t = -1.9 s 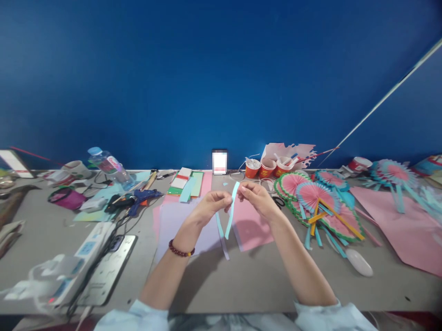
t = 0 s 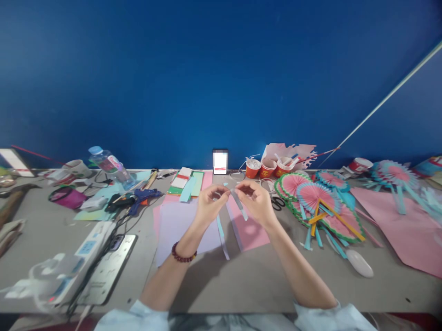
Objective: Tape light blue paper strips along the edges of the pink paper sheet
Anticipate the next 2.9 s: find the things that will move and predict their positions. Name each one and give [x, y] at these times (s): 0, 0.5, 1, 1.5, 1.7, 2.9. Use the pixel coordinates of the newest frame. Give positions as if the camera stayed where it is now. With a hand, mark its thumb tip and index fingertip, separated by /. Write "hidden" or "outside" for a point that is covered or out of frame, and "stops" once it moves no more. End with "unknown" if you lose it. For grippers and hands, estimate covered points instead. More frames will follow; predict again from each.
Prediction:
light blue paper strip: [240, 204] [236, 203] [234, 196] [232, 189] [221, 185] [203, 177]
white tape backing strip: hidden hidden hidden [240, 188] [241, 180] [255, 160]
left hand: [229, 192]/[229, 194] [230, 193]/[231, 195] [232, 193]/[234, 198] [228, 189]/[227, 191] [219, 184]/[218, 186] [192, 174]/[191, 177]
right hand: [237, 191]/[235, 189] [236, 193]/[233, 193] [238, 194]/[234, 197] [244, 185]/[244, 188] [253, 180]/[253, 182] [258, 162]/[256, 160]

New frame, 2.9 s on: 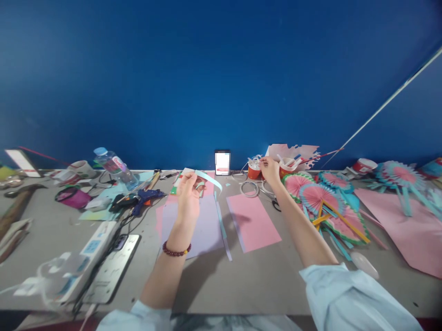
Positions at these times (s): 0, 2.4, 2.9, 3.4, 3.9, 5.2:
light blue paper strip: [207, 177] [216, 186] [220, 189] [231, 206] [243, 218] [264, 223]
left hand: [196, 174]/[195, 177] [205, 178]/[202, 182] [211, 181]/[208, 184] [224, 194]/[220, 198] [235, 204]/[231, 208] [245, 248]/[247, 236]

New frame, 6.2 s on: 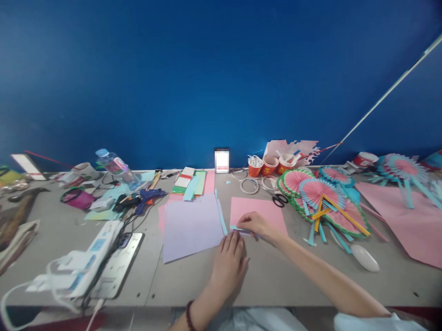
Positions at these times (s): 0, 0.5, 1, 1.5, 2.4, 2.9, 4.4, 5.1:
left hand: [245, 257]/[244, 239] [240, 255]/[242, 240] [239, 255]/[241, 241] [235, 253]/[239, 241] [236, 253]/[239, 239] [237, 252]/[237, 233] [233, 246]/[236, 230] [232, 246]/[236, 231]

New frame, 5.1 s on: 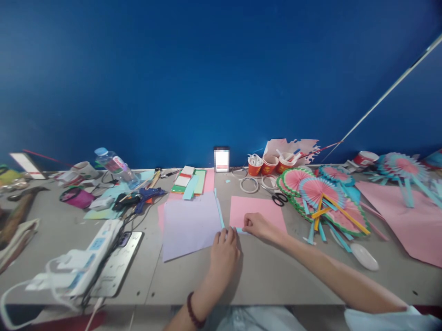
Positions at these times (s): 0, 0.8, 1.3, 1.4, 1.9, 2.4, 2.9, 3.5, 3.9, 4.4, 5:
left hand: [232, 245]/[236, 230] [232, 246]/[236, 230] [232, 246]/[236, 229] [232, 246]/[236, 229] [234, 245]/[237, 229] [233, 245]/[237, 230] [232, 246]/[236, 230] [230, 249]/[236, 239] [230, 255]/[231, 238] [226, 254]/[228, 237] [222, 238]/[228, 234]
right hand: [245, 229]/[246, 228] [253, 230]/[254, 230] [253, 231]/[255, 229] [253, 230]/[255, 229] [257, 230]/[259, 231] [259, 230]/[266, 228] [267, 232]/[270, 230] [266, 229]/[271, 231] [258, 229]/[270, 231] stops

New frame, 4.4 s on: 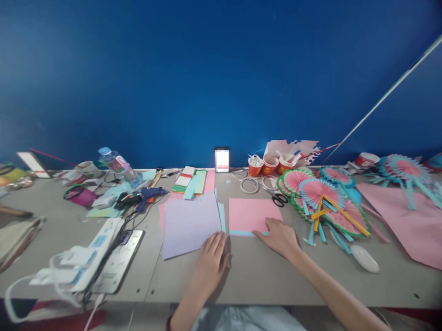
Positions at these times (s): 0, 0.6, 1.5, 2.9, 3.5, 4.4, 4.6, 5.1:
light blue paper strip: [222, 217] [222, 217] [222, 217] [230, 188] [225, 184] [220, 186] [223, 188] [208, 178]
white tape roll: [249, 186] [249, 186] [249, 186] [249, 185] [243, 182] [236, 182] [235, 179] [217, 165]
left hand: [226, 253]/[228, 236] [222, 237]/[227, 233] [223, 236]/[226, 235] [236, 183]/[240, 188] [231, 178]/[235, 175] [222, 176]/[229, 176] [225, 177]/[231, 179] [208, 170]/[215, 170]
right hand: [256, 230]/[267, 230] [257, 228]/[267, 230] [240, 232]/[241, 229] [258, 190]/[251, 187] [247, 186]/[246, 187] [245, 183]/[242, 182] [245, 183]/[242, 180] [234, 195]/[235, 182]

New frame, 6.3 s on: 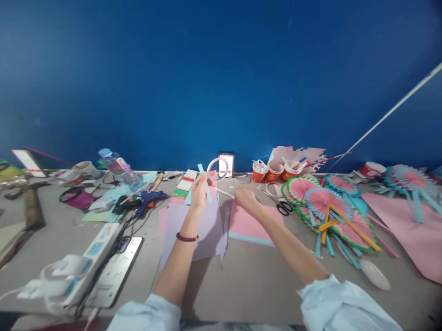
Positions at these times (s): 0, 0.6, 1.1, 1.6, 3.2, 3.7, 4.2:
piece of white tape: [225, 192] [236, 186] [237, 186] [233, 188] hidden [253, 163] [251, 166]
right hand: [239, 197]/[235, 198] [241, 196]/[238, 196] [244, 193]/[239, 190] [240, 192]/[235, 192] unknown

